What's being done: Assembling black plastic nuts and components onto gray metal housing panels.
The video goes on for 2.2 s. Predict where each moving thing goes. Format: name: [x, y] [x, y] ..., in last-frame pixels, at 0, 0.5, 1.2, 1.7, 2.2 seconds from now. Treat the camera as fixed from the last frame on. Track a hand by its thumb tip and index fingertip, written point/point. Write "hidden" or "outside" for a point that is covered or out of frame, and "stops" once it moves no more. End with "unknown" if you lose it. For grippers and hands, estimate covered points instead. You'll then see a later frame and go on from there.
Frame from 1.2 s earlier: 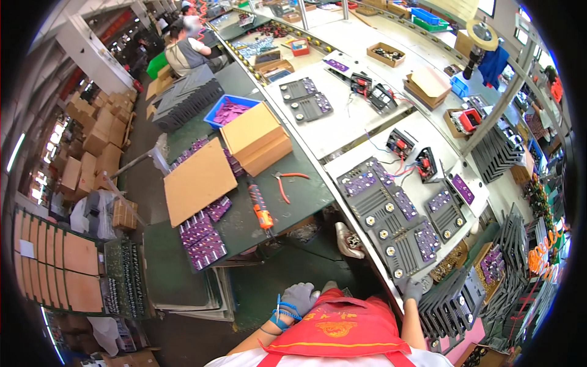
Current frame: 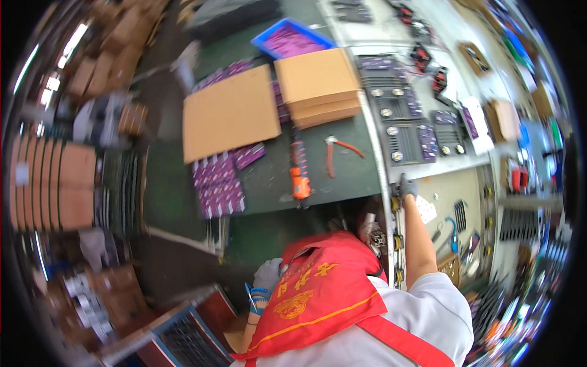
green mat sheet with notched edge: [176, 200] [176, 200] [176, 200] [176, 188] [165, 218]
white conveyor pallet board with gray housing panels: [420, 115] [352, 82] hidden hidden hidden
left hand: [286, 266]/[280, 260] [238, 287]/[236, 287] [164, 242]/[165, 242] [151, 211]/[147, 211] [144, 250]/[151, 254]
right hand: [402, 174]/[400, 186] [340, 130]/[341, 132] [213, 226]/[226, 226] [222, 226]/[230, 226] [175, 234]/[190, 236]

